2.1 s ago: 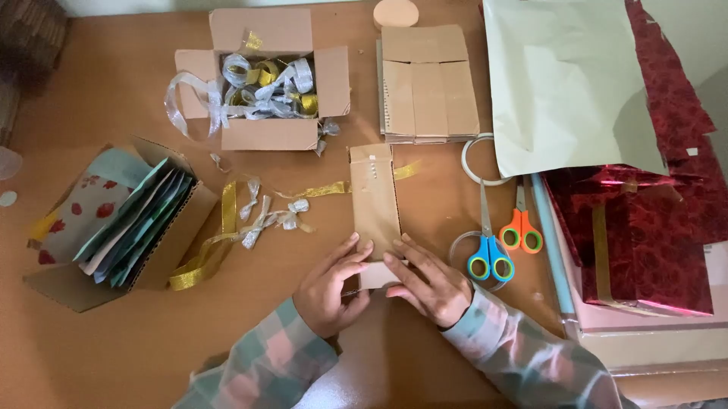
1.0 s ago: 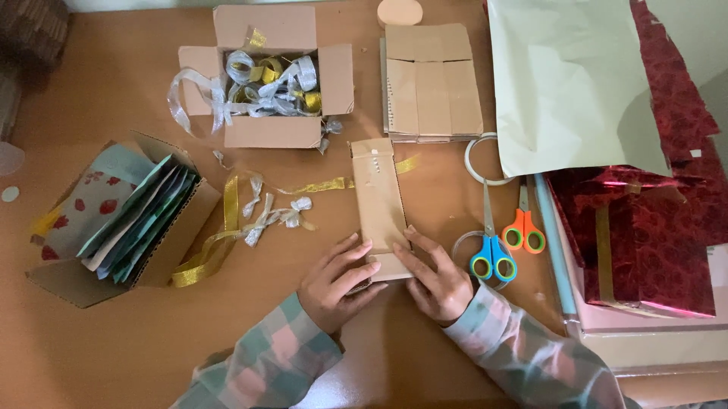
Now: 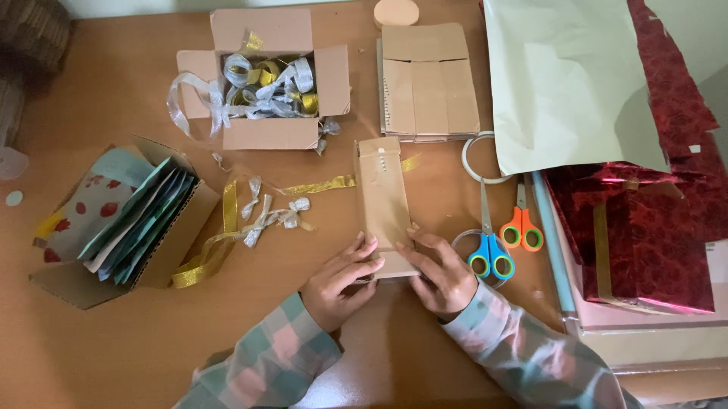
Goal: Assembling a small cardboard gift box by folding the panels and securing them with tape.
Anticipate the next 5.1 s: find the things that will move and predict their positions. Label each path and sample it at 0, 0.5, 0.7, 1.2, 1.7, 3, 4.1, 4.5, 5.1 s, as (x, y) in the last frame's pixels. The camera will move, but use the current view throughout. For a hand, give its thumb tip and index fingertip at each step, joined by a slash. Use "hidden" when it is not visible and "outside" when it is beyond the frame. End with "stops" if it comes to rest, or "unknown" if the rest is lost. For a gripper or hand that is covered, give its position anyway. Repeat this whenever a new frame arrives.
small narrow cardboard box: (384, 208) (382, 210) (380, 213) (381, 209) (386, 229) (402, 253) (394, 246) (396, 237) (397, 236)
left hand: (377, 275)/(383, 263) (380, 298)/(373, 261) (365, 270)/(360, 234) (377, 290)/(341, 206) (379, 281)/(361, 215) (381, 272)/(369, 215) (380, 274)/(377, 232) (385, 271)/(377, 222) (390, 272)/(380, 218)
right hand: (410, 266)/(396, 250) (393, 296)/(394, 250) (405, 270)/(397, 250) (396, 283)/(412, 233) (391, 282)/(403, 222) (404, 292)/(414, 219) (473, 348)/(414, 221) (440, 259)/(418, 210) (433, 269)/(428, 214)

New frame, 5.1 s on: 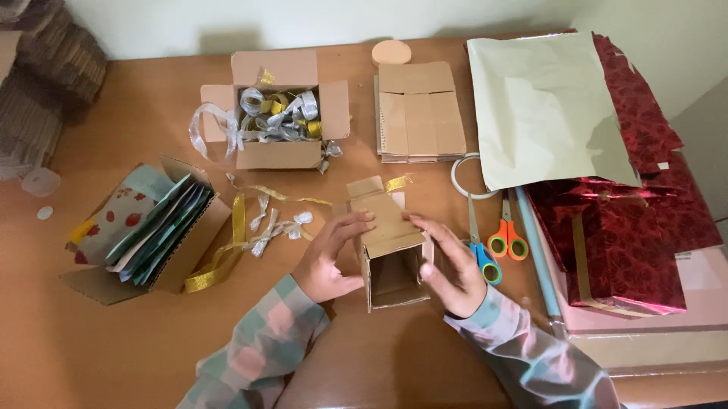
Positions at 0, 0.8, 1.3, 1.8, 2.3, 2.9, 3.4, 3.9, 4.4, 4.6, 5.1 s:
small narrow cardboard box: (388, 242) (381, 248) (391, 238) (383, 242) (381, 239) (381, 236) (378, 232) (375, 230) (371, 227) stops
left hand: (383, 277)/(373, 226) (373, 306)/(388, 243) (366, 272)/(352, 256) (367, 276)/(361, 264) (357, 273)/(352, 270) (357, 269)/(362, 280) (351, 267)/(361, 258) (354, 273)/(364, 260) (354, 280)/(362, 267) (352, 279)/(358, 267) (359, 274)/(352, 267)
right hand: (419, 269)/(414, 221) (411, 273)/(419, 229) (428, 263)/(439, 221) (418, 271)/(428, 233) (410, 278)/(416, 239) (411, 274)/(417, 235) (408, 278)/(412, 250) (404, 275)/(401, 250) (407, 275)/(393, 258) (382, 301)/(388, 252) (407, 275)/(413, 249)

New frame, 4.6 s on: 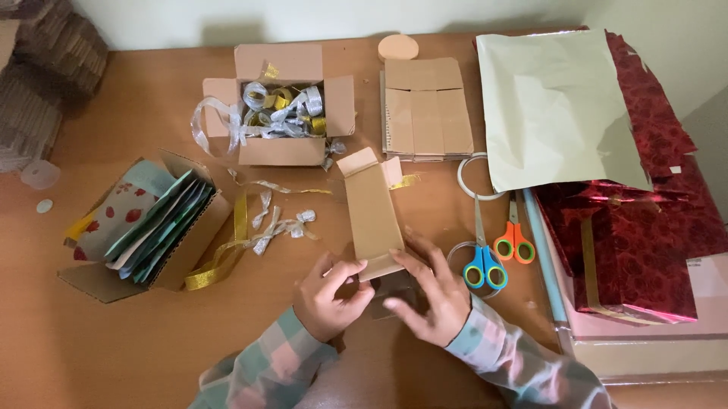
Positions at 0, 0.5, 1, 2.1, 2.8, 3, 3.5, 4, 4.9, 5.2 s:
small narrow cardboard box: (374, 225) (374, 221) (387, 215) (377, 219) (372, 220) (374, 219) (390, 225) (395, 231) (391, 228) (386, 230)
left hand: (356, 279)/(363, 267) (363, 273)/(356, 267) (380, 274)/(364, 249) (368, 272)/(378, 262) (352, 261)/(356, 251) (351, 266)/(355, 253) (356, 271)/(366, 259) (359, 279)/(375, 263) (366, 283)/(383, 261) (363, 278)/(382, 259)
right hand: (387, 302)/(394, 252) (413, 276)/(420, 249) (431, 276)/(401, 264) (411, 276)/(418, 273) (410, 280)/(419, 255) (418, 275)/(418, 261) (429, 284)/(422, 278) (431, 283)/(425, 274) (422, 274)/(404, 254) (411, 279)/(397, 257)

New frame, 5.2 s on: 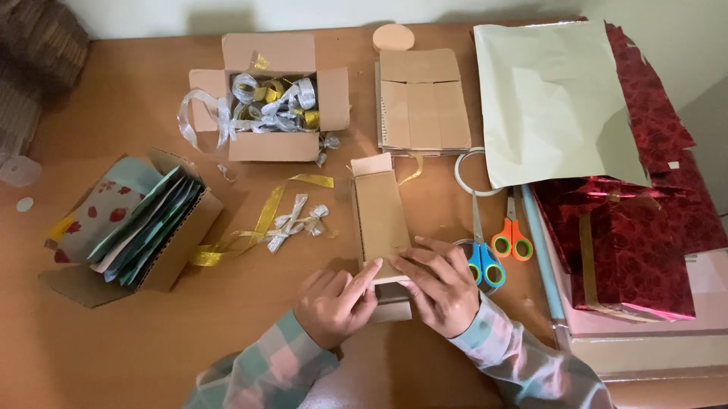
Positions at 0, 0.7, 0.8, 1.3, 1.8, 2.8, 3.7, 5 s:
small narrow cardboard box: (382, 229) (377, 228) (377, 229) (377, 229) (375, 226) (379, 240) (369, 251) (370, 260)
left hand: (358, 280)/(378, 260) (355, 270)/(362, 247) (354, 269)/(357, 246) (359, 262)/(355, 238) (346, 247)/(349, 215) (349, 234)/(357, 195) (337, 248)/(348, 210) (338, 255)/(355, 222)
right hand: (409, 281)/(394, 258) (396, 282)/(415, 252) (396, 283)/(415, 255) (399, 267)/(406, 252) (397, 250)/(410, 237) (410, 226)/(415, 201) (394, 241)/(398, 214) (388, 243)/(397, 225)

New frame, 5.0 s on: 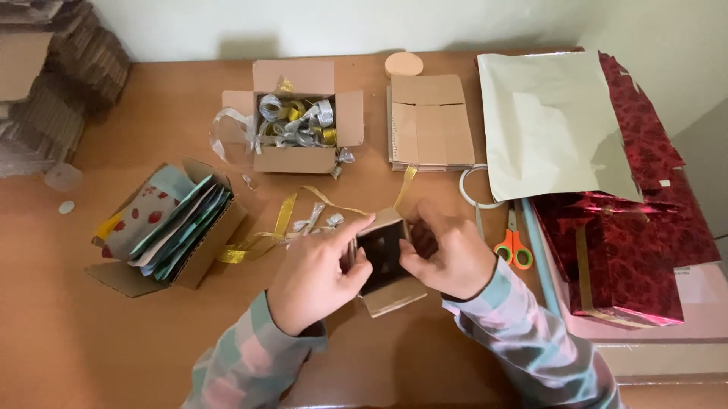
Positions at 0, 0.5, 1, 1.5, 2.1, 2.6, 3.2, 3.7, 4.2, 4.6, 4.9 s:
small narrow cardboard box: (384, 258) (385, 241) (380, 232) (382, 227) (383, 222) (383, 220) (386, 224) (398, 302) (380, 267) (379, 260) (377, 254)
left hand: (357, 252)/(372, 223) (369, 269)/(389, 248) (367, 271)/(386, 256) (371, 271)/(384, 259) (370, 263)/(377, 250) (376, 264)/(378, 248) (368, 280)/(380, 264) (367, 277)/(380, 256) (362, 237)/(371, 218) (362, 233)/(371, 215) (359, 231)/(371, 205)
right hand: (401, 245)/(408, 228) (411, 270)/(417, 258) (411, 267)/(398, 253) (412, 265)/(396, 255) (404, 264)/(394, 249) (404, 263)/(394, 246) (415, 284)/(403, 267) (429, 277)/(413, 254) (404, 236)/(393, 217) (400, 228)/(390, 210) (398, 225)/(394, 207)

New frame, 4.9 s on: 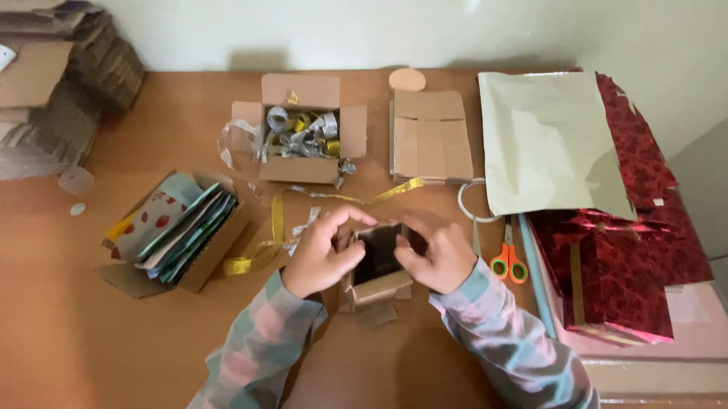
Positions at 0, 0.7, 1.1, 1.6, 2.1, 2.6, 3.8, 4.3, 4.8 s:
small narrow cardboard box: (378, 267) (379, 238) (378, 243) (382, 263) (394, 257) (391, 258) (396, 260) (398, 260) (398, 255)
left hand: (361, 244)/(373, 220) (366, 239)/(376, 220) (373, 255)/(370, 231) (364, 251)/(372, 232) (405, 285)/(381, 209) (399, 299)/(394, 217) (406, 300)/(370, 226) (394, 296)/(349, 249) (391, 298)/(377, 244)
right hand: (398, 240)/(395, 222) (394, 215)/(385, 207) (394, 235)/(378, 215) (399, 233)/(391, 222) (406, 232)/(398, 214) (402, 266)/(399, 212) (412, 285)/(422, 229) (422, 295)/(447, 241) (419, 294)/(419, 242)

